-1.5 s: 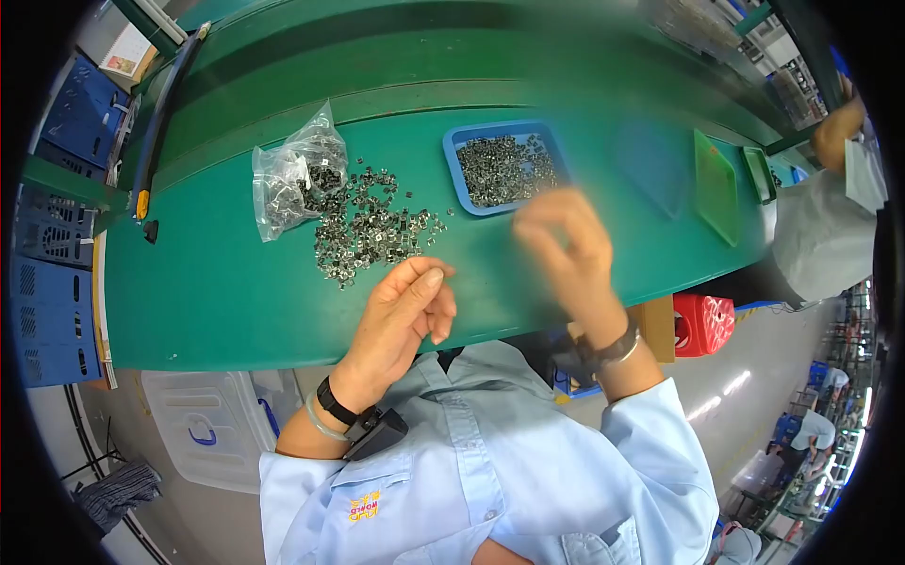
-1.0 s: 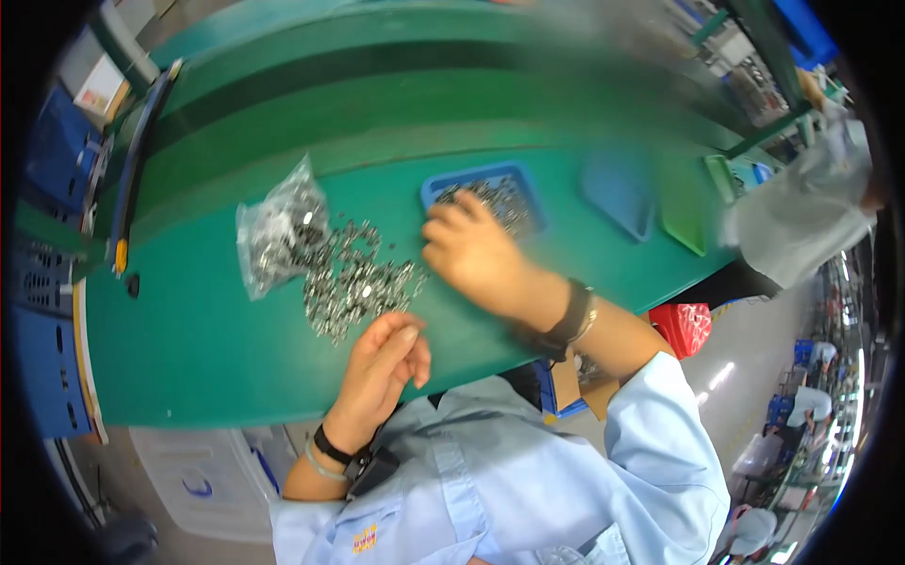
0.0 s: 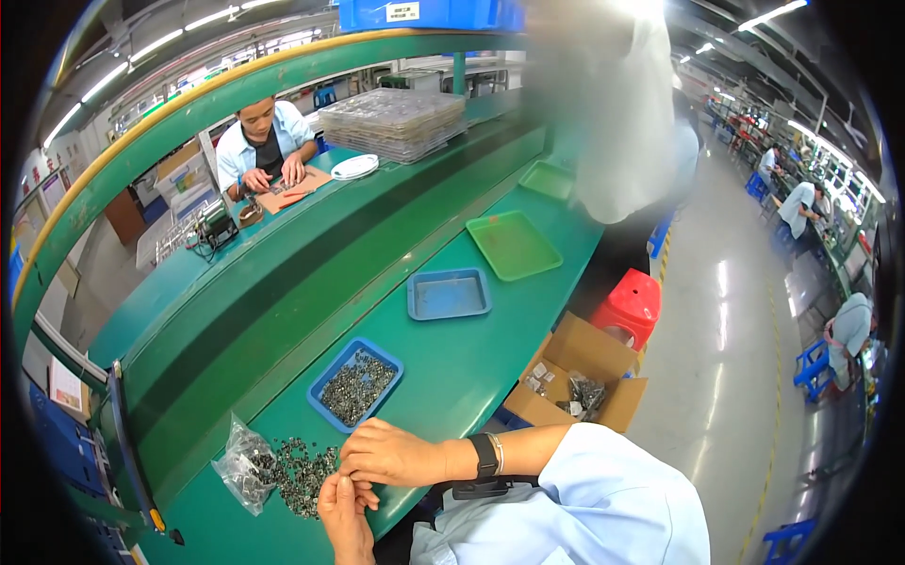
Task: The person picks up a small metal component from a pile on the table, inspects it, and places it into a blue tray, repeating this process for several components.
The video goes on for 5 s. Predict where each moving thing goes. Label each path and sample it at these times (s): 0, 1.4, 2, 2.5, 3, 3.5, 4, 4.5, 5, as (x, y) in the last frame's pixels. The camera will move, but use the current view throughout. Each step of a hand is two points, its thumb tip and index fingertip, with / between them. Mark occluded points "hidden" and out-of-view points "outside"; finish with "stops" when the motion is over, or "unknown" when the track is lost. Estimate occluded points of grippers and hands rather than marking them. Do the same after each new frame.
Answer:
small dark metal component: (341, 473) (357, 468) (361, 472) (362, 462) (363, 467) (359, 473) (364, 477) stops
left hand: (339, 477)/(353, 476) (351, 470)/(362, 468) (356, 472)/(364, 475) (351, 473)/(366, 469) (366, 473)/(362, 466) (355, 476)/(362, 470) (360, 479)/(368, 479) stops
right hand: (356, 479)/(349, 471) (373, 469)/(366, 461) (377, 474)/(369, 468) (376, 463)/(372, 457) (374, 466)/(373, 468) (376, 471)/(367, 465) (379, 477)/(373, 470) stops

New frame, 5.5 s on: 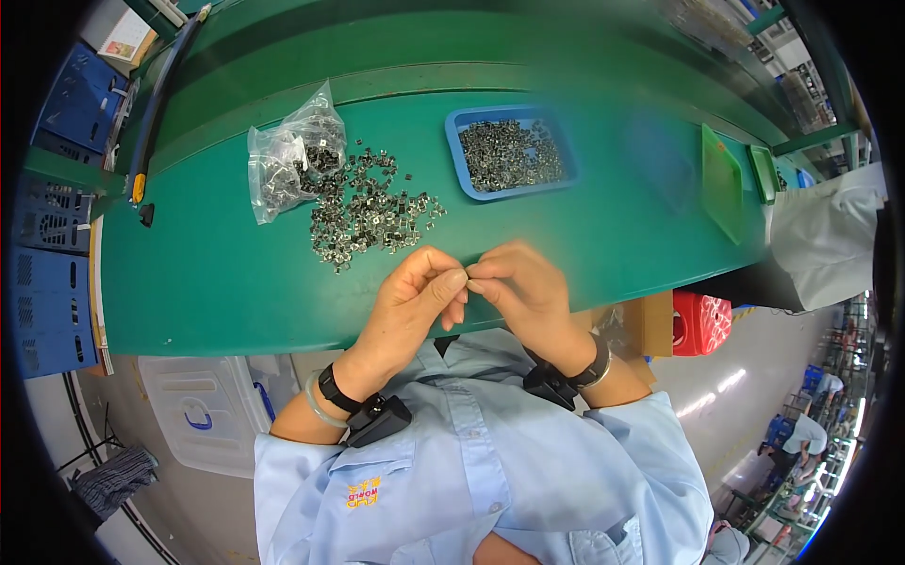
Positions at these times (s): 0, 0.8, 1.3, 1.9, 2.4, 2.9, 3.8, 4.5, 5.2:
small dark metal component: hidden (445, 214) (448, 247) (462, 272) (470, 278) (470, 290) (484, 270) (466, 269) (473, 268)
left hand: (456, 272)/(459, 281) (413, 259)/(425, 251) (434, 246)/(454, 248) (446, 265)/(460, 271) (455, 270)/(462, 278) (457, 281)/(456, 293) (466, 278)/(472, 278) (454, 269)/(453, 259) (452, 264)/(462, 270)
right hand: (473, 285)/(478, 275) (459, 218)/(457, 204) (457, 254)/(464, 239) (475, 284)/(478, 267) (476, 283)/(482, 270) (472, 296)/(478, 281) (490, 275)/(489, 268) (471, 280)/(474, 272) (481, 279)/(484, 264)

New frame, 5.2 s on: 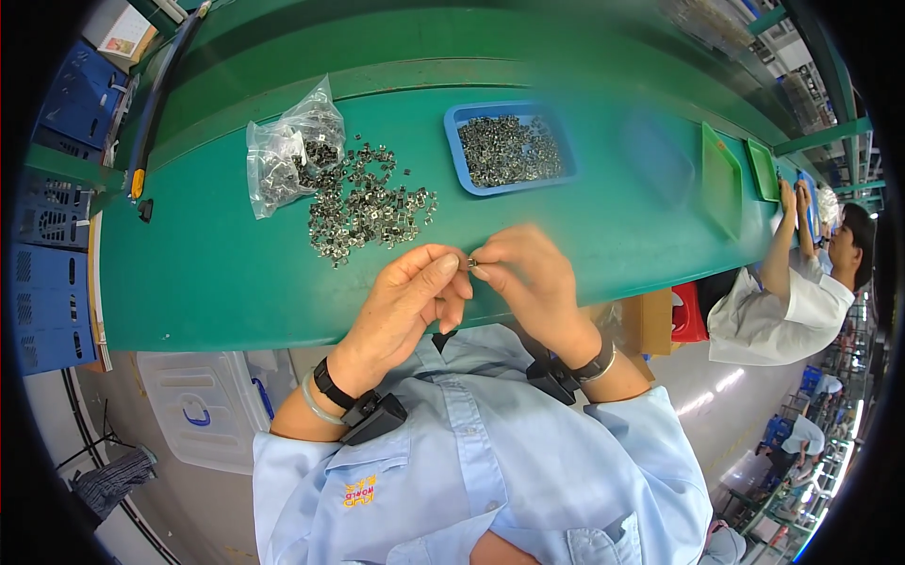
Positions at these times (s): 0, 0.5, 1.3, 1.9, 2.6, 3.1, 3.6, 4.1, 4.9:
small dark metal component: hidden hidden hidden hidden hidden hidden (432, 215) (459, 251) (468, 260)
left hand: (449, 259)/(459, 264) (452, 263)/(457, 270) (459, 254)/(468, 270) (455, 249)/(466, 263) (456, 250)/(466, 269) (405, 254)/(417, 268) (411, 249)/(433, 252) (439, 246)/(456, 256) (452, 251)/(468, 264)
right hand: (479, 274)/(482, 259) (473, 277)/(478, 264) (481, 270)/(480, 261) (475, 262)/(477, 254) (480, 257)/(475, 248) (467, 188)/(459, 174) (448, 217)/(441, 204) (468, 260)/(469, 249) (471, 268)/(478, 254)

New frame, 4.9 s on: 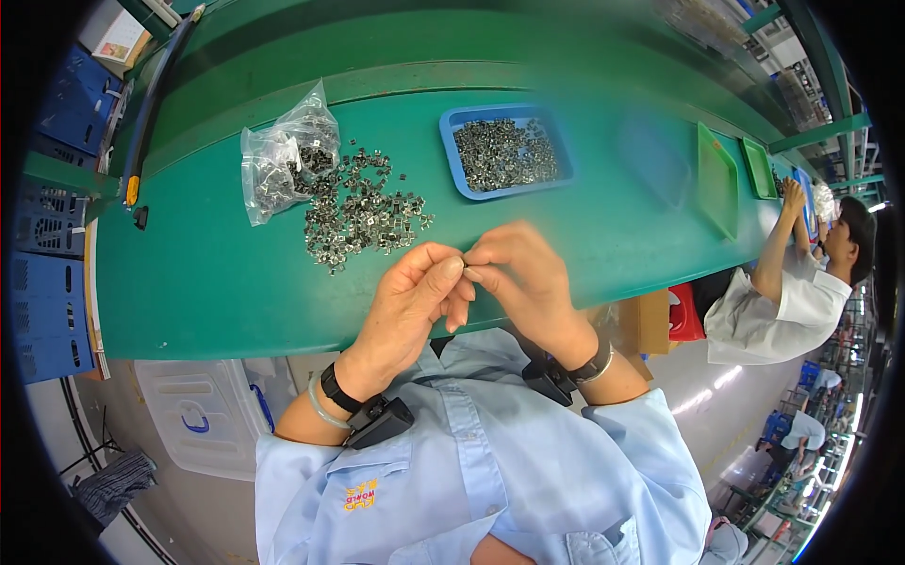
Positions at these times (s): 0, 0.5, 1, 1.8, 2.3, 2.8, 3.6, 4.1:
small dark metal component: (465, 266) (464, 276) (465, 266) (464, 278) (468, 284) (468, 287) (467, 289) (464, 278)
left hand: (449, 257)/(465, 269) (448, 267)/(455, 281) (453, 263)/(461, 271) (451, 275)/(462, 275) (458, 282)/(460, 276) (453, 290)/(464, 284) (460, 295)/(459, 287) (454, 279)/(459, 278)
right hand: (468, 273)/(475, 259) (469, 285)/(472, 270) (473, 272)/(477, 259) (471, 288)/(476, 272) (473, 290)/(476, 275) (476, 293)/(482, 281) (472, 298)/(479, 284) (471, 290)/(477, 274)

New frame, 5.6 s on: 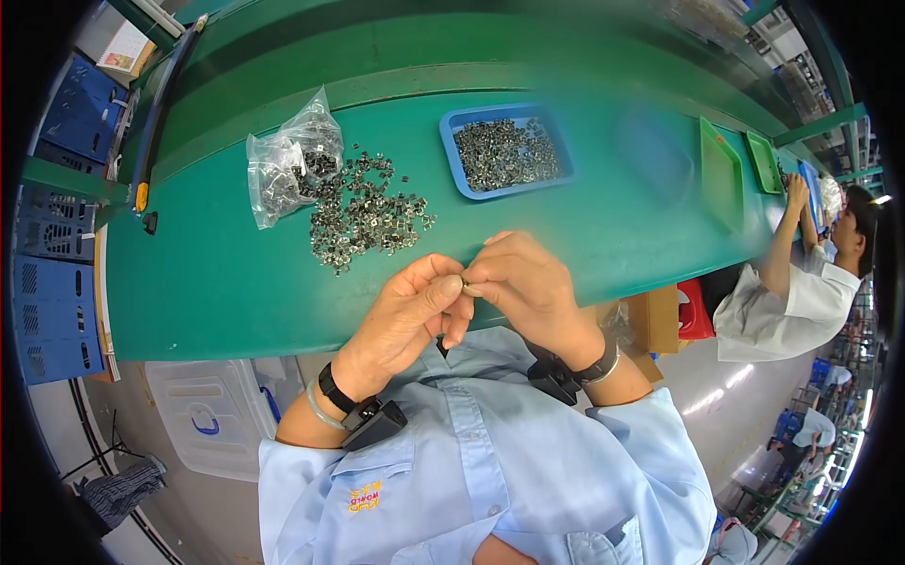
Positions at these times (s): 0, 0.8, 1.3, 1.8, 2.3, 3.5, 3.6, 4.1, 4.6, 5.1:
small dark metal component: hidden hidden (434, 229) (446, 264) (454, 268) (465, 277) stops
left hand: (448, 276)/(462, 282) (406, 261)/(419, 265) (414, 258)/(426, 258) (432, 256)/(449, 267) (439, 258)/(453, 269) (443, 270)/(455, 282) stops
right hand: (472, 286)/(474, 276) (501, 181)/(498, 166) (452, 238)/(443, 224) (463, 277)/(461, 260) (468, 275)/(470, 262) (472, 286)/(476, 272) stops

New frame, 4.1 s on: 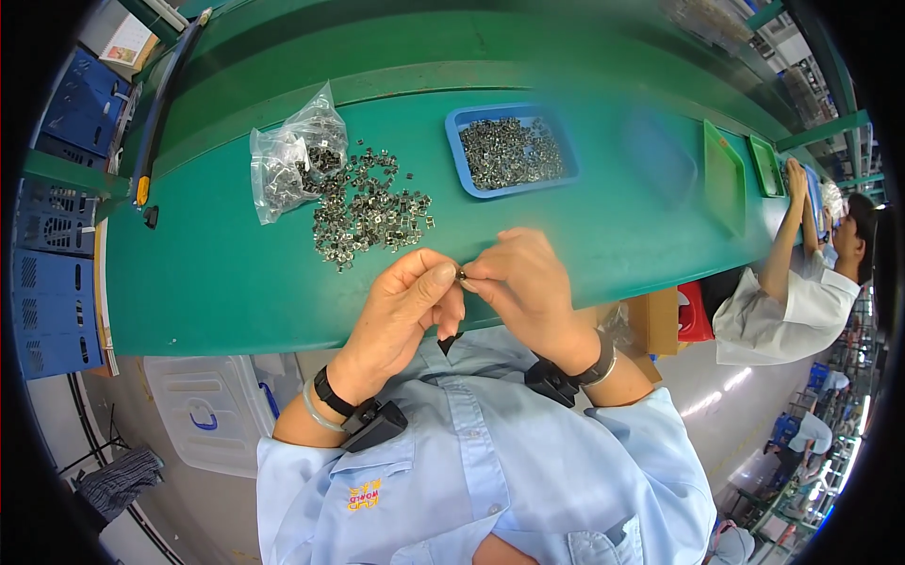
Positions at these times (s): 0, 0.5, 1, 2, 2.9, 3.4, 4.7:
small dark metal component: hidden hidden hidden hidden (428, 199) (437, 213) (454, 240)
left hand: (445, 265)/(454, 278) (449, 266)/(456, 278) (451, 267)/(460, 278) (447, 268)/(456, 284) (407, 260)/(425, 274) (416, 252)/(434, 261) (430, 238)/(445, 231)
right hand: (469, 286)/(473, 271) (471, 284)/(473, 274) (474, 284)/(480, 274) (470, 288)/(473, 280) (455, 201)/(447, 187) (452, 223)/(450, 210) (461, 252)/(458, 235)

